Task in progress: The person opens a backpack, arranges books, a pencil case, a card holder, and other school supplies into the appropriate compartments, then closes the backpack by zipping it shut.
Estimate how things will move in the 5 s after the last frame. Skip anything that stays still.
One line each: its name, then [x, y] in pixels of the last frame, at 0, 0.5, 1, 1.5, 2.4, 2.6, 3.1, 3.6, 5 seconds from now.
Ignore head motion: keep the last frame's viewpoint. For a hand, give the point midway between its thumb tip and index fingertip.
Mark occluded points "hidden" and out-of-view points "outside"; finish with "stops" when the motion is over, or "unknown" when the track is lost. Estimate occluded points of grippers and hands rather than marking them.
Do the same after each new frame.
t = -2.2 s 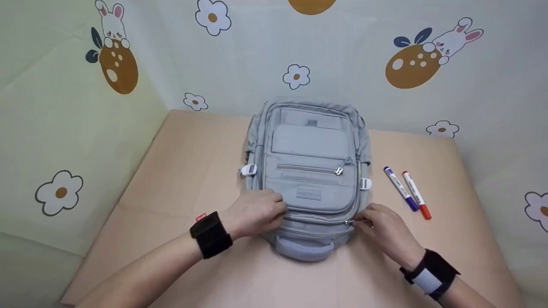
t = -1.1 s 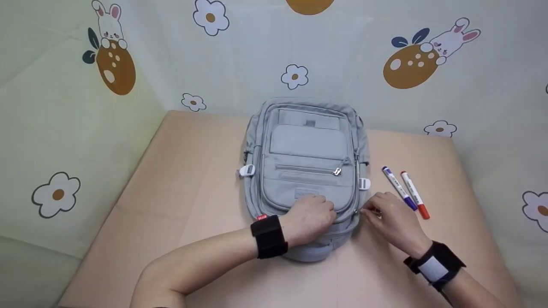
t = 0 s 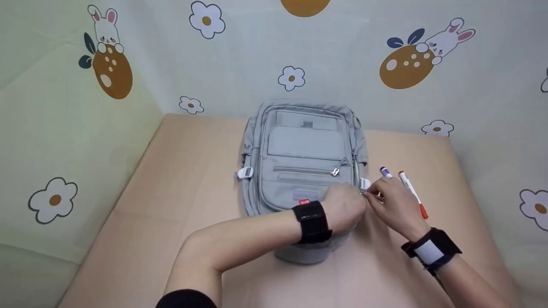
left hand: [349, 211] [348, 212] [346, 213] [345, 214] [345, 214] [344, 213] [340, 201] [332, 201] [325, 205]
right hand: [364, 197] [363, 194] [363, 176] [361, 161] [358, 158] [359, 157] [353, 165] [355, 169] [353, 198]

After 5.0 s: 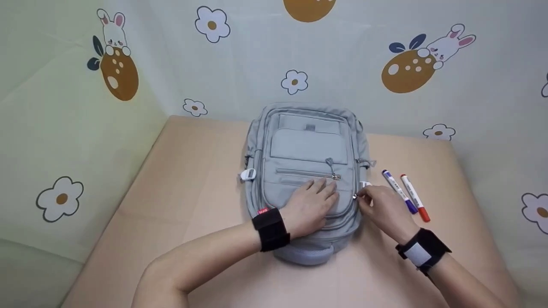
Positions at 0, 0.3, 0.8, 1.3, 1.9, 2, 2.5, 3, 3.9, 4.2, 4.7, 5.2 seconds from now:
left hand: [327, 207] [311, 204] [304, 205] [304, 206] [281, 209] [274, 208] [269, 203] [272, 204] [272, 206] [278, 213] [287, 220] [281, 221]
right hand: [355, 200] [355, 202] [350, 218] [329, 229] [334, 229] [335, 229] [329, 231] [295, 226] [319, 218] stops

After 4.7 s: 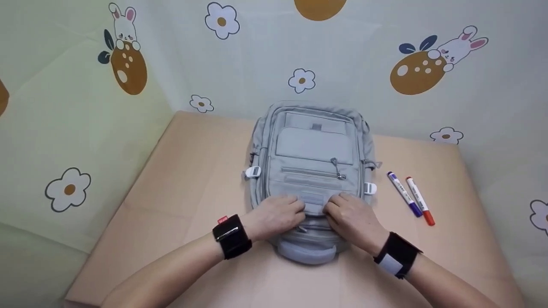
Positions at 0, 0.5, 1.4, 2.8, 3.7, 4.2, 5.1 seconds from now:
left hand: [290, 218] [284, 219] [262, 209] [259, 164] [262, 162] [270, 189] [285, 148]
right hand: [323, 215] [322, 215] [320, 216] [305, 211] [307, 215] [333, 211] [354, 154]

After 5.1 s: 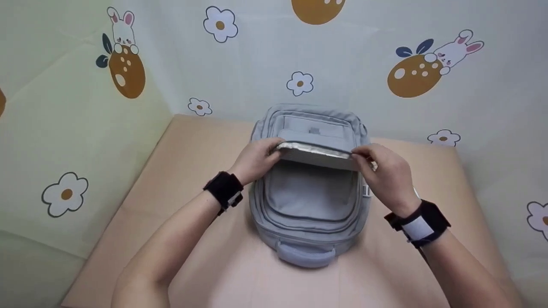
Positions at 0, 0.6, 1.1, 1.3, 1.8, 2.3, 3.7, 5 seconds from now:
red-capped white marker: [418, 203] [418, 203] [418, 202] [420, 201] [429, 189] [362, 191] [337, 169] [337, 169]
right hand: [352, 157] [415, 186] [423, 214] [426, 217] [431, 209] [374, 205] [349, 177] [408, 213]

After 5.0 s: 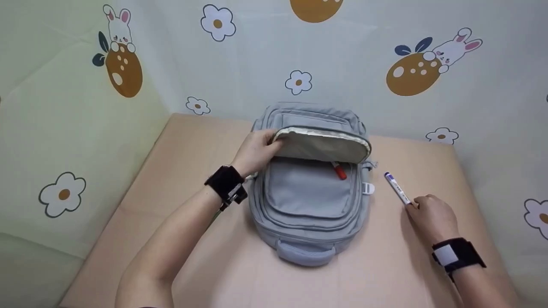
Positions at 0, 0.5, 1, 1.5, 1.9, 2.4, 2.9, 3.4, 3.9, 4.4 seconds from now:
blue-capped white marker: [401, 193] [402, 192] [419, 174] [382, 176] [331, 178] [317, 167] [307, 163] [308, 166] [308, 166] hidden
left hand: [276, 146] [276, 146] [277, 146] [278, 146] [277, 147] [275, 146] [276, 146] [278, 148] [277, 150] [277, 166]
right hand: [407, 211] [408, 211] [421, 193] [391, 193] [343, 193] [324, 180] [312, 172] [313, 171] [362, 149] [360, 174]

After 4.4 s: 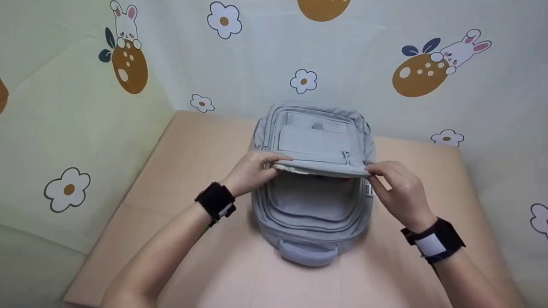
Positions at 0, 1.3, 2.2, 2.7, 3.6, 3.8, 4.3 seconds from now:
left hand: [282, 166] [270, 209] [264, 167] [262, 164] [260, 184] stops
right hand: [365, 175] [347, 217] [331, 211] [281, 192] [279, 190] [279, 190] [293, 208]

